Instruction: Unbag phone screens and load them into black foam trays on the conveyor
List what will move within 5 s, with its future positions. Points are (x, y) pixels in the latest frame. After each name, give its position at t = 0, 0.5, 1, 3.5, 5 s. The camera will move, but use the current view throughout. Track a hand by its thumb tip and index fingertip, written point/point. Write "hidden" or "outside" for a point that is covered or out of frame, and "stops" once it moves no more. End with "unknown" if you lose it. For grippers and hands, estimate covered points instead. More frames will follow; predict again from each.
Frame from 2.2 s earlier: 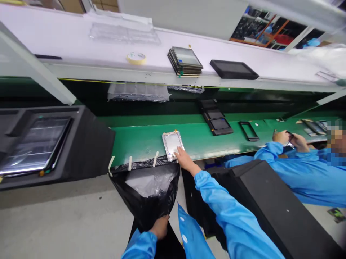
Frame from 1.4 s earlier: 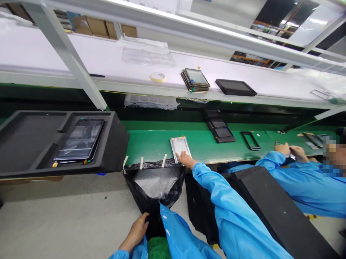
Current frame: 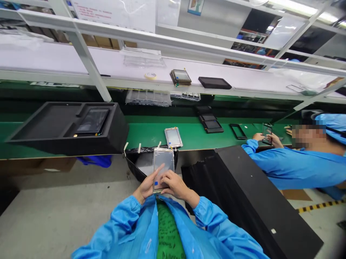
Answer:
clear touchscreen panel: (164, 170) (171, 177) (162, 191) (144, 162) (184, 74)
clear protective film: (164, 170) (171, 176) (178, 165) hidden hidden
left hand: (159, 170)/(164, 164) (165, 176)/(171, 171) (156, 202)/(162, 179) (146, 159)/(146, 161) unknown
right hand: (160, 194)/(161, 184) (169, 202)/(169, 198) (185, 166)/(186, 167) (161, 152)/(160, 155) (189, 75)/(190, 74)

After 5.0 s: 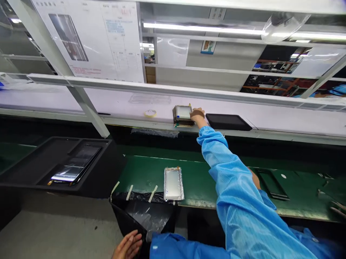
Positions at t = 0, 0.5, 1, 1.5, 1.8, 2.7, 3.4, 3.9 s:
clear touchscreen panel: (174, 183) (174, 183) (174, 183) (172, 181) (173, 181) (153, 200) (124, 228) outside
clear protective film: hidden hidden hidden hidden hidden hidden (124, 226) (105, 247)
right hand: (190, 113)/(192, 112) (174, 196)/(167, 187) (172, 196)/(167, 187) (171, 197)/(166, 189) (167, 194)/(167, 185) unknown

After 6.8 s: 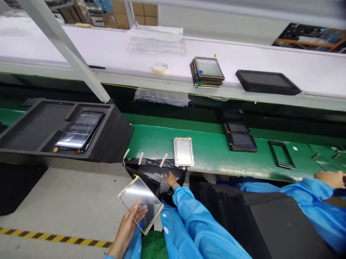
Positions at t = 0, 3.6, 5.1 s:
silver-backed display screen: hidden (65, 102) (8, 110)
left hand: (138, 205)/(143, 202) (57, 101)/(60, 103) outside/(7, 110)
right hand: (161, 173)/(162, 175) (32, 129)/(53, 133) unknown

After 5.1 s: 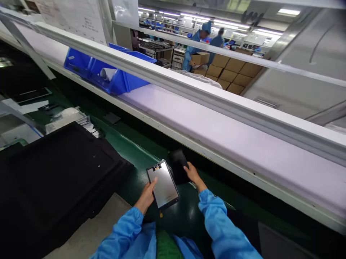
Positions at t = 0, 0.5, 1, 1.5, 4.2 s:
silver-backed display screen: (163, 184) (178, 229) outside outside outside
black display screen: hidden (177, 231) outside outside hidden
left hand: (158, 178)/(157, 178) (175, 209)/(174, 203) outside outside (121, 254)/(128, 249)

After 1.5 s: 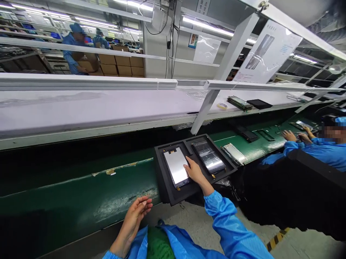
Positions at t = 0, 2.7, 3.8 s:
silver-backed display screen: (177, 165) (166, 165) hidden
black display screen: hidden (82, 223) (177, 163)
left hand: (147, 200)/(147, 199) outside/(65, 258) (177, 173)/(177, 167)
right hand: (186, 165)/(186, 157) (96, 229)/(102, 227) (175, 181)/(184, 163)

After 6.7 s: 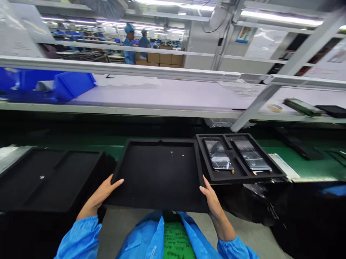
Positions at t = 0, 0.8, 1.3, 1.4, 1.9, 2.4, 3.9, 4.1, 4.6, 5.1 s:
black foam tray: (159, 174) (122, 186) (208, 168) (232, 162) (238, 158) (239, 159) (254, 160) stops
left hand: (122, 178)/(120, 173) (62, 227)/(70, 211) (169, 171)/(169, 163) (195, 167)/(194, 160) (209, 167)/(209, 164) (206, 166)/(205, 163) (311, 211)/(301, 209) (313, 200)/(300, 199) (298, 211)/(289, 209) (285, 210)/(283, 206)
right hand: (201, 185)/(199, 173) (168, 173)/(169, 163) (255, 182)/(250, 169) (275, 172)/(269, 164) (264, 159)/(259, 155) (265, 162)/(262, 159) (285, 179)/(280, 172) (288, 177)/(283, 174) (293, 179)/(283, 176) (276, 177)/(267, 170)

